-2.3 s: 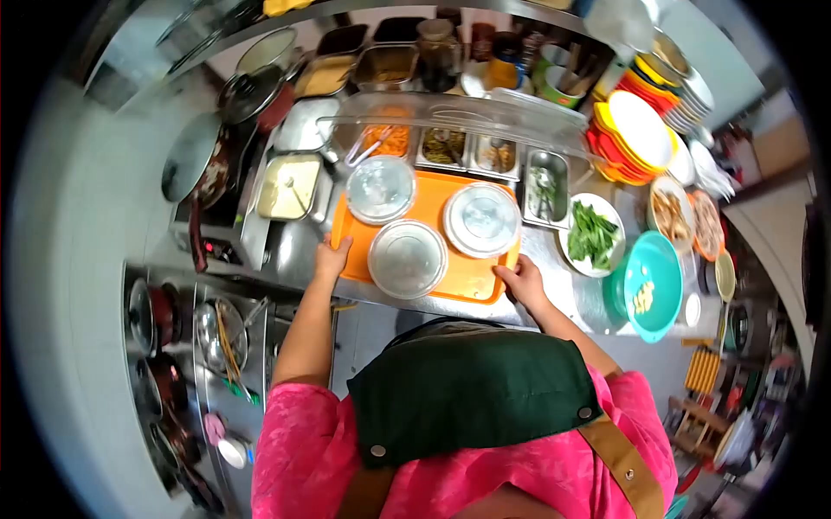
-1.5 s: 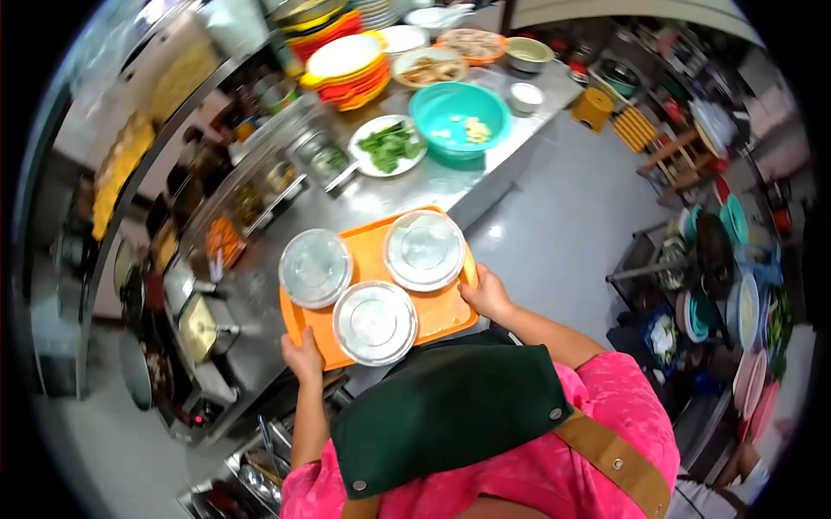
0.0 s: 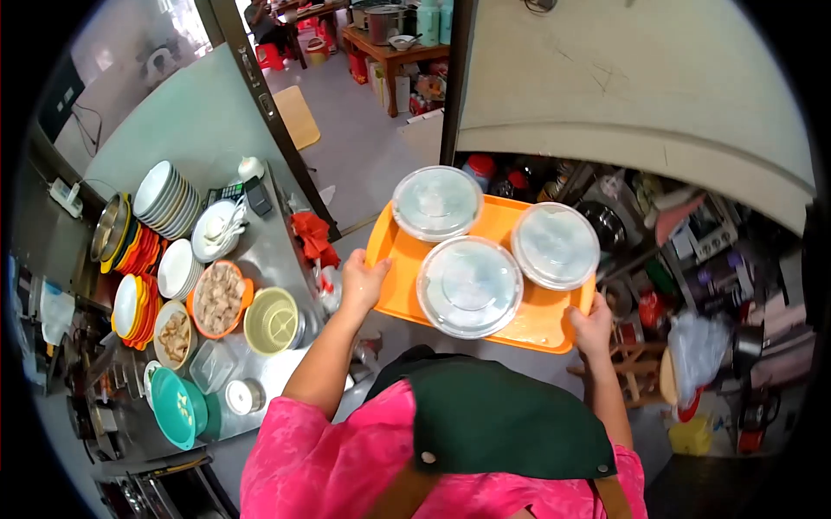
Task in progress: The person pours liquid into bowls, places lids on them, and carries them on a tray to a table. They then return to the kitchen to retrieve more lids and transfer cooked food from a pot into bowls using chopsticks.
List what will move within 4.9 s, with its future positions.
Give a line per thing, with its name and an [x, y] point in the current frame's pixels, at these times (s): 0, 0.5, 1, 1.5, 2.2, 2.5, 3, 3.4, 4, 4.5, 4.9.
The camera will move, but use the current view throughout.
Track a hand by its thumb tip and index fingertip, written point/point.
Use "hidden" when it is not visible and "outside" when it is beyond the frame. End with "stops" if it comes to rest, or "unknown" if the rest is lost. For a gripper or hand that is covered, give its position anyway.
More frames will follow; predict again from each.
orange plastic tray: [480, 272] [404, 129] [352, 77] [316, 70] [285, 59] [266, 61] [229, 85] [215, 97] [208, 99] stops
lidded clear bowl of soup: [470, 287] [399, 144] [355, 84] [323, 73] [290, 60] [270, 61] [234, 83] [220, 93] [212, 98] [212, 96] [210, 89]
lidded clear bowl of soup: [554, 245] [443, 105] [372, 55] [329, 50] [290, 45] [268, 49] [230, 74] [214, 87] [204, 90] stops
lidded clear bowl of soup: [436, 204] [364, 103] [319, 71] [289, 70] [263, 62] [246, 65] [213, 91] [201, 103] [194, 106] stops
left hand: [388, 260]/[378, 260] [342, 143]/[336, 147] [316, 96]/[311, 101] [292, 86]/[289, 92] [271, 73]/[270, 77] [255, 73]/[254, 76] [223, 96]/[221, 100] [211, 103]/[213, 106] [203, 105]/[202, 108] [209, 96]/[208, 100] [212, 90]/[210, 93]
right hand: [572, 307]/[577, 295] [468, 133]/[469, 128] [396, 62]/[395, 61] [349, 52]/[349, 52] [308, 42]/[307, 42] [284, 45]/[283, 45] [243, 67]/[243, 67] [226, 82]/[226, 82] [217, 85]/[217, 85] [215, 87]/[213, 90] [212, 81]/[210, 84]

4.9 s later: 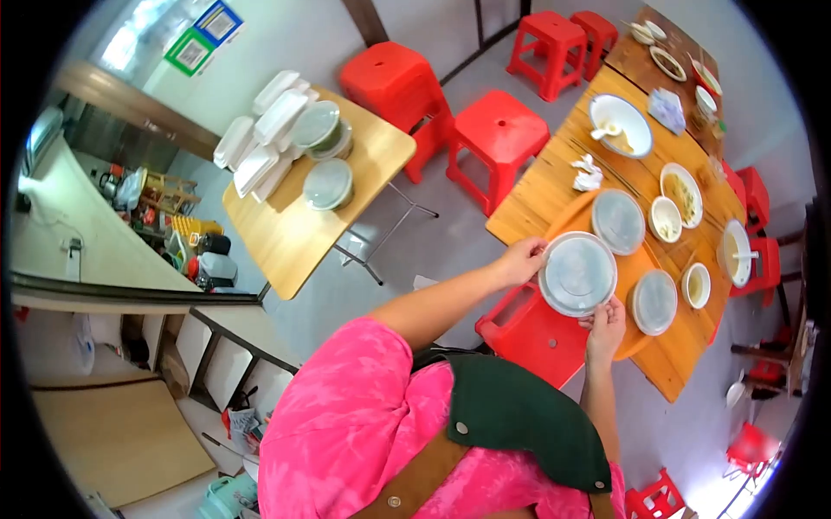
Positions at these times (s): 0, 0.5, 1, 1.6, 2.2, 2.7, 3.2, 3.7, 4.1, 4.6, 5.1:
lidded clear bowl of soup: [578, 274] [303, 219] [283, 190] [285, 182] stops
lidded clear bowl of soup: [653, 302] [653, 302] [653, 302] [653, 302] [654, 306] [493, 206] [292, 233] stops
lidded clear bowl of soup: [617, 222] [617, 222] [617, 222] [617, 222] [617, 222] [617, 222] [617, 222] [617, 222] [618, 223] [582, 206] [400, 156]
left hand: [545, 257]/[551, 251] [277, 229]/[281, 220] [270, 208]/[273, 202] [555, 254]/[555, 259] [637, 292]/[639, 284] [458, 216]/[460, 200] [280, 254]/[278, 246] [302, 213]/[293, 194] [594, 214]/[595, 203] [553, 196]/[554, 188] [384, 174]/[382, 162]
right hand: [599, 303]/[602, 292] [322, 228]/[332, 213] [284, 207]/[292, 198] [658, 333]/[656, 325] [663, 337]/[666, 334] [529, 242]/[538, 227] [314, 237]/[318, 223] [432, 229]/[442, 217] [636, 254]/[636, 248] [610, 226]/[608, 222] [426, 149]/[423, 146]

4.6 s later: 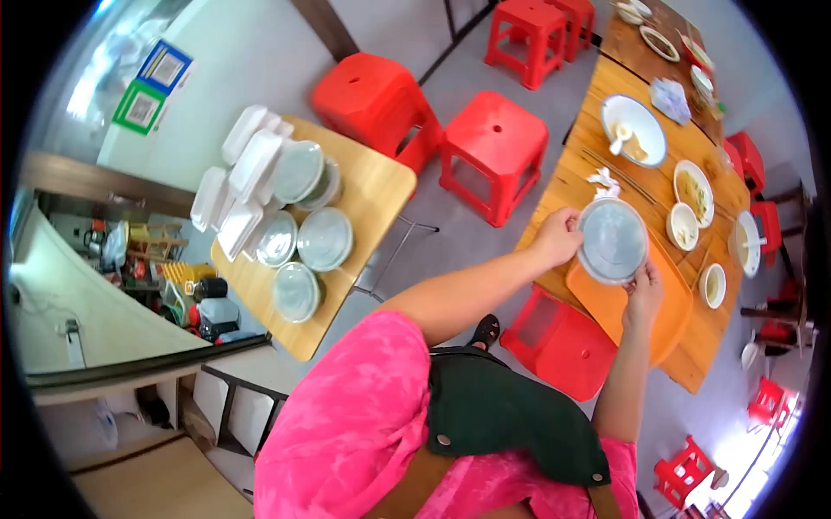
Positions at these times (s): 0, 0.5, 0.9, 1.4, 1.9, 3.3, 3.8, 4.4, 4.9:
orange plastic tray: [632, 292] [632, 292] [632, 292] [632, 292] [632, 292] [632, 292] [632, 292] [634, 288] [615, 313]
lidded clear bowl of soup: [612, 241] [400, 197] [382, 186] [267, 241] [258, 237] stops
left hand: [580, 233]/[581, 221] [385, 218]/[381, 203] [371, 211]/[367, 201] [256, 262]/[260, 250] [248, 251]/[244, 239] [261, 303]/[272, 303] [266, 314]/[267, 319] [288, 349]/[286, 343] [253, 379]/[252, 374]
right hand: [640, 260]/[637, 252] [430, 187]/[426, 182] [407, 177]/[403, 170] [294, 233]/[292, 225] [279, 231]/[278, 221] [396, 205]/[395, 210] [589, 303]/[574, 305] [615, 320]/[602, 319] [601, 356]/[601, 341]

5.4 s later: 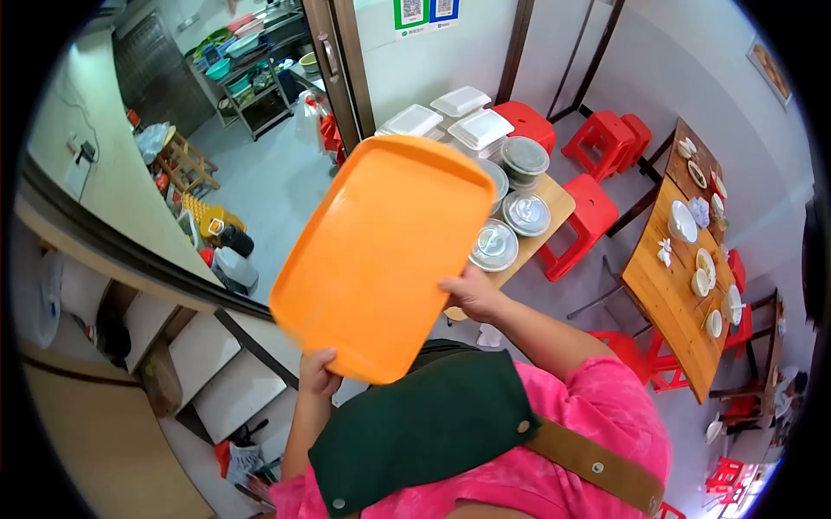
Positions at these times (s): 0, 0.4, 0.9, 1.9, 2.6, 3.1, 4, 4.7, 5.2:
orange plastic tray: [383, 257] [247, 208] [202, 149] [260, 39] [395, 6] [449, 28] stops
left hand: [331, 352]/[334, 321] [227, 279]/[232, 265] [200, 179]/[201, 176] [230, 43]/[240, 40] [338, 11]/[337, 13] [395, 4]/[395, 5] outside outside outside
right hand: [444, 269]/[435, 260] [365, 245]/[369, 243] [245, 163]/[251, 165] [283, 20]/[284, 26] [375, 3]/[374, 6] [427, 22]/[425, 24] outside outside outside

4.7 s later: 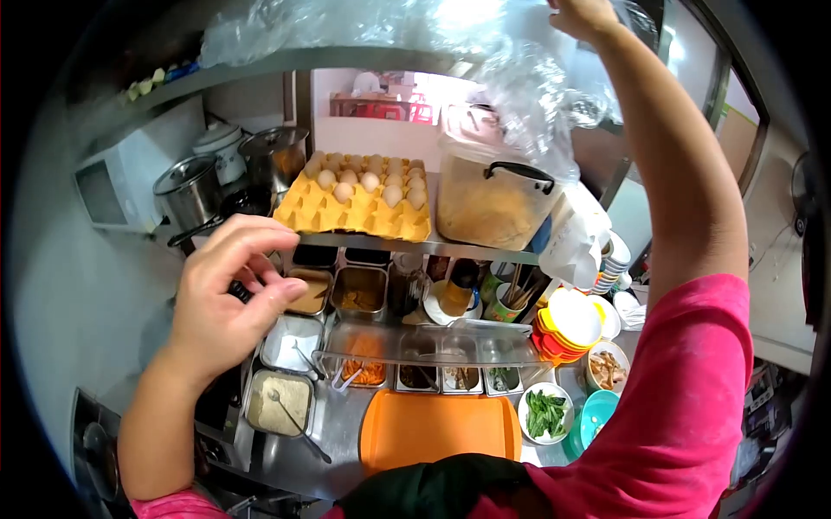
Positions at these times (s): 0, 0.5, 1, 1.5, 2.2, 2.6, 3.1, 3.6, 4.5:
left hand: [293, 287]/[288, 245] [154, 327]/[152, 311] [157, 363]/[157, 354] [264, 332]/[269, 291] [566, 40]/[566, 5] [569, 52]/[568, 15] [577, 64]/[572, 29] [697, 212]/[741, 125] [426, 463]/[388, 431]
right hand: [563, 17]/[563, 8] [555, 4]/outside [583, 3]/[595, 4] outside [585, 8]/outside [614, 15]/[612, 12] [641, 17]/[645, 25] [708, 165]/[714, 133] [511, 434]/[512, 435]

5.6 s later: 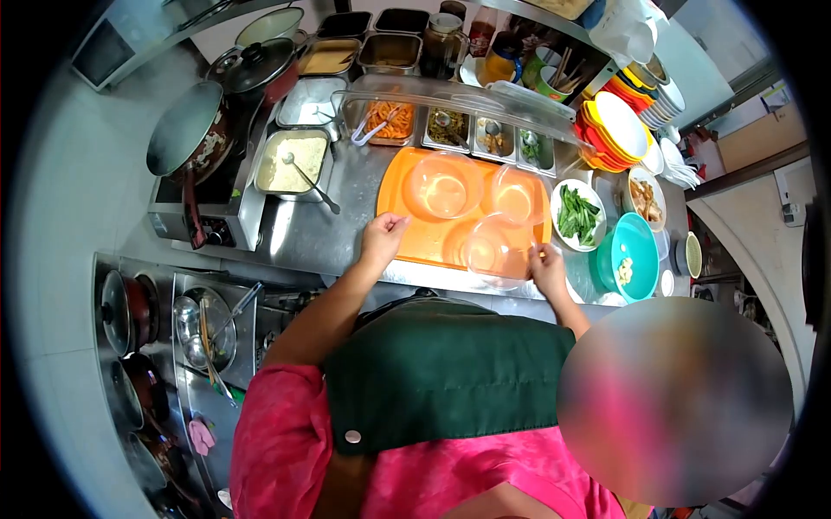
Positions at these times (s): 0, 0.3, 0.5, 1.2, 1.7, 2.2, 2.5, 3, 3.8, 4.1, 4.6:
long wooden chopsticks: [208, 344] [208, 344] [208, 344] [208, 344] [210, 337] [210, 366] [159, 383] [163, 338] [197, 216] [280, 108] hidden
left hand: [405, 220]/[403, 219] [397, 241]/[393, 227] [419, 240]/[419, 206] [264, 355]/[258, 353] [213, 379]/[208, 371] [201, 399]/[202, 395] [155, 437]/[149, 431] [162, 326]/[157, 320] [197, 229]/[233, 244] [360, 87]/[384, 98] unknown
right hand: [531, 251]/[531, 253] [511, 255]/[514, 247] [510, 254]/[513, 244] [446, 262]/[443, 261] [291, 393]/[289, 393] [255, 397]/[250, 395] [164, 417]/[139, 407] [142, 134]/[141, 127] unknown

